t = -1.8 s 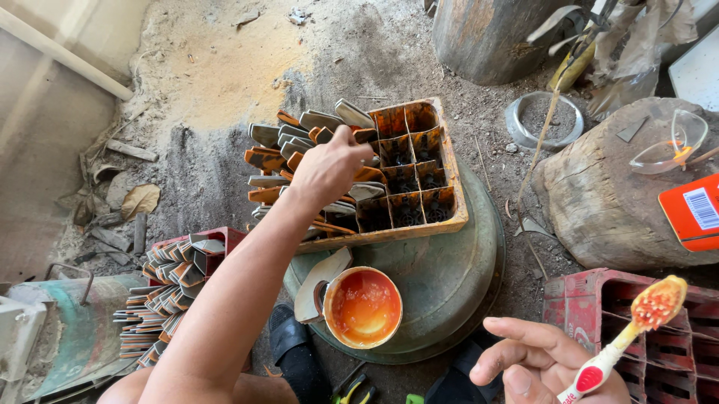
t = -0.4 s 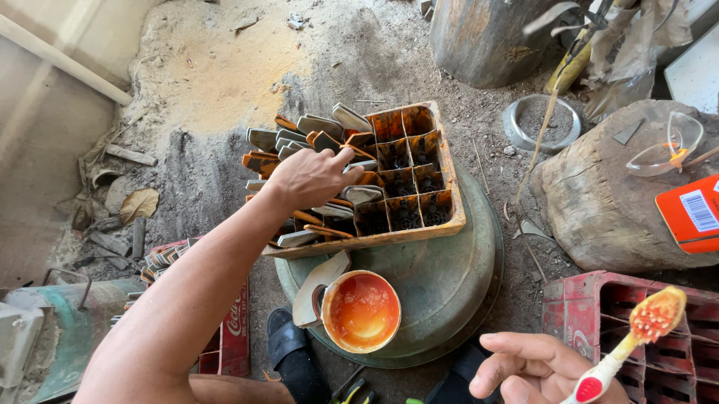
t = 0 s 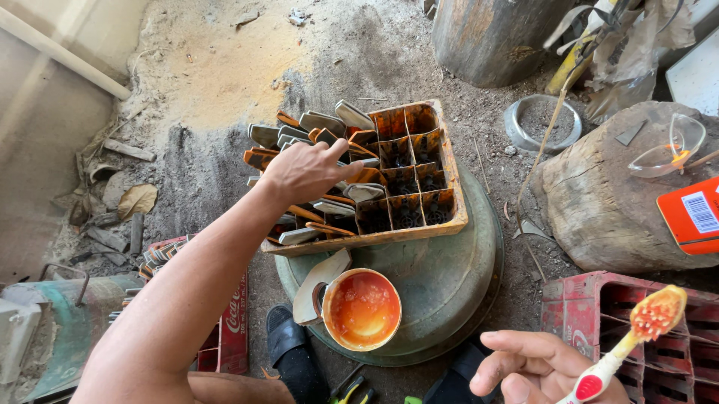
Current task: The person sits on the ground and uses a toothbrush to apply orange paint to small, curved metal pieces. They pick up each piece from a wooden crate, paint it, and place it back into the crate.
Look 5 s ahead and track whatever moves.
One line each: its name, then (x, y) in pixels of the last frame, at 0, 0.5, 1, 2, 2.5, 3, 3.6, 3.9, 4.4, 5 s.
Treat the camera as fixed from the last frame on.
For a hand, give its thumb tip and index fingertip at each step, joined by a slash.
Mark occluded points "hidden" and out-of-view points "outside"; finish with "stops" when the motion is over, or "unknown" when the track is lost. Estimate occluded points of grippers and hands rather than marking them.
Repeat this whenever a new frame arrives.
white and red toothbrush: (617, 353) (626, 360) (575, 333) (392, 303) (404, 301) (523, 262) (388, 310) (388, 308) (413, 294) (363, 314)
stack of curved grey pieces: (315, 281) (315, 281) (325, 273) (345, 350) (342, 323) (336, 340) (376, 339) (375, 344) (380, 353) (274, 323)
curved black and orange piece: hidden hidden hidden (340, 330) (362, 346) (452, 282) (447, 259) stops
left hand: (336, 169)/(363, 161) (313, 183)/(304, 177) (324, 291)/(306, 274) (322, 371)/(320, 364) (326, 350)/(335, 352) (329, 349)/(322, 350) (358, 367)/(366, 358) (363, 382)/(362, 356) (373, 380)/(368, 377) (258, 363)/(288, 362)
right hand: (515, 388)/(494, 344) (516, 382)/(505, 338) (492, 369)/(481, 331) (355, 332)/(364, 334) (388, 314)/(387, 335) (486, 268)/(488, 266) (366, 339)/(379, 294) (367, 337)/(370, 301) (399, 318)/(398, 293) (382, 324)/(376, 312)

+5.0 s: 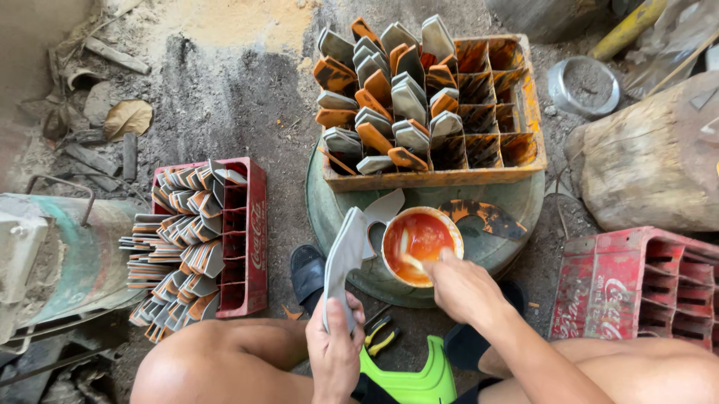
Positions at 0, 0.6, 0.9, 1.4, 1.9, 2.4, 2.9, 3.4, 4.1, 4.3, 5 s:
white and red toothbrush: (418, 264) (417, 290) (421, 295) (481, 263) (426, 299) (434, 286) (480, 236) (472, 265) (426, 307) (413, 331) (432, 294)
stack of curved grey pieces: (342, 264) (357, 269) (357, 267) (382, 273) (403, 275) (406, 278) (399, 277) (401, 280) (405, 291) (406, 293) (400, 285)
left hand: (330, 301)/(356, 304) (329, 304)/(369, 303) (328, 299)/(370, 301) (342, 296)/(393, 305) (365, 300)/(407, 315) (369, 304)/(411, 320) (358, 304)/(404, 323) (359, 300)/(404, 322) (336, 318)/(406, 332) (339, 325)/(409, 329) (339, 316)/(406, 325)
right hand: (441, 274)/(431, 263) (435, 311)/(427, 289) (433, 312)/(427, 299) (496, 291)/(488, 262) (445, 322)/(431, 289) (456, 311)/(440, 283) (493, 266)/(491, 237) (505, 293)/(491, 264) (458, 332)/(434, 306) (449, 351)/(421, 323) (460, 318)/(438, 290)

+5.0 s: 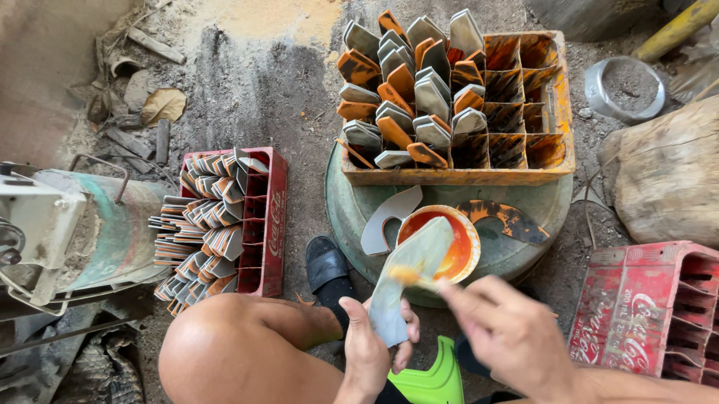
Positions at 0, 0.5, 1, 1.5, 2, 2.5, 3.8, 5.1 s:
white and red toothbrush: (434, 285) (474, 247) (554, 218) (453, 274) (489, 217) (450, 249) (470, 266) (438, 277)
stack of curved grey pieces: (402, 275) (398, 271) (410, 247) (428, 232) (428, 236) (420, 230) (422, 234) (417, 236)
left hand: (339, 301)/(406, 315) (351, 293)/(400, 313) (385, 306)/(406, 303) (414, 288)/(391, 251) (410, 291)/(392, 255) (409, 282)/(390, 246) (411, 292)/(388, 256) (373, 291)/(364, 210)
right hand: (460, 310)/(440, 281) (489, 279)/(482, 249) (577, 260)/(577, 224) (501, 300)/(477, 267) (518, 250)/(503, 218) (479, 280)/(463, 241) (509, 289)/(490, 253) (479, 302)/(451, 262)

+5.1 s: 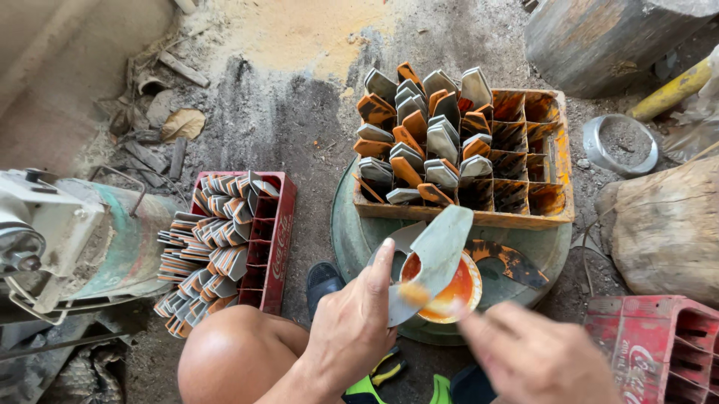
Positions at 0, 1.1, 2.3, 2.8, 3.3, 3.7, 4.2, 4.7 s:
white and red toothbrush: (449, 311) (492, 307) (428, 311) (519, 284) (464, 321) (490, 310) (475, 308) (491, 275)
stack of curved grey pieces: (430, 269) (444, 306) (347, 264) (402, 303) (431, 324) (429, 324) (431, 326) (418, 315)
left hand: (383, 320)/(383, 242) (467, 375)/(444, 298) (372, 303)/(368, 266) (401, 332)/(421, 310) (421, 364)/(446, 345) (418, 375)/(444, 351) (427, 385)/(448, 358) (416, 377)/(436, 348)
right hand: (488, 338)/(463, 298) (448, 341)/(467, 350) (440, 332)/(434, 315) (543, 323)/(532, 291) (489, 348)/(475, 318) (517, 332)/(503, 306) (506, 334)/(493, 309) (505, 316)/(505, 288)

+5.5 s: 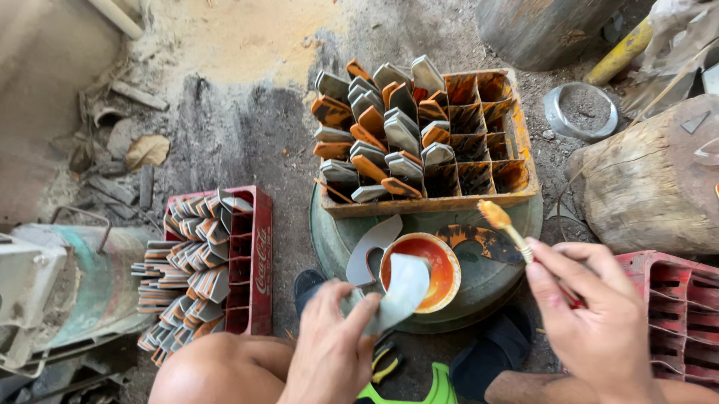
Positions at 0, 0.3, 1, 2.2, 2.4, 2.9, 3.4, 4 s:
white and red toothbrush: (520, 244) (467, 273) (459, 287) (466, 272) (480, 256) (451, 299) (427, 305) (504, 293)
stack of curved grey pieces: (393, 301) (403, 286) (405, 286) (415, 295) (413, 294) (396, 281) (394, 277) (454, 339)
left hand: (362, 343)/(375, 300) (357, 324)/(376, 285) (361, 323)/(382, 282) (361, 331)/(390, 292) (362, 330)/(389, 289) (357, 326)/(374, 280) (358, 325)/(371, 280) (434, 391)/(438, 338)
right hand: (533, 270)/(537, 243) (493, 299)/(483, 270) (480, 307)/(470, 283) (487, 293)/(477, 270) (503, 288)/(494, 264) (477, 318)/(468, 291) (448, 330)/(437, 307) (485, 346)/(457, 283)

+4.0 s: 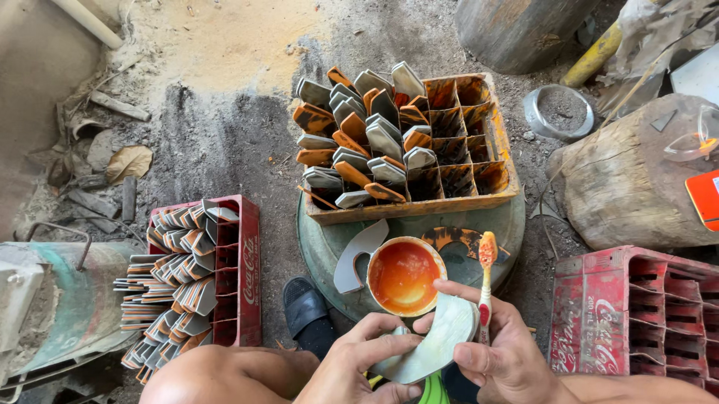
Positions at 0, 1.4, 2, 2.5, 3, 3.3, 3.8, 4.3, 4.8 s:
white and red toothbrush: (485, 294) (693, 262) outside (709, 288) (701, 283) (688, 283) (685, 288) (686, 296) (665, 294)
stack of curved grey pieces: (438, 342) (420, 178) (408, 185) (424, 183) (420, 182) (423, 185) (426, 182) (426, 181) (431, 184)
left hand: (420, 396)/(423, 342) (408, 185)/(381, 176) (411, 185)/(377, 183) (425, 184)/(396, 188) (395, 173)/(391, 181) (408, 191)/(394, 189) (398, 193)/(405, 168) (389, 188)/(401, 165) (397, 194)/(408, 171)
right hand: (468, 347)/(441, 286) (629, 287)/(618, 229) (638, 317)/(645, 248) (629, 318)/(643, 251) (625, 320)/(633, 251) (617, 319)/(626, 251) (615, 325)/(624, 251) (609, 335)/(622, 261) (598, 336)/(607, 263)

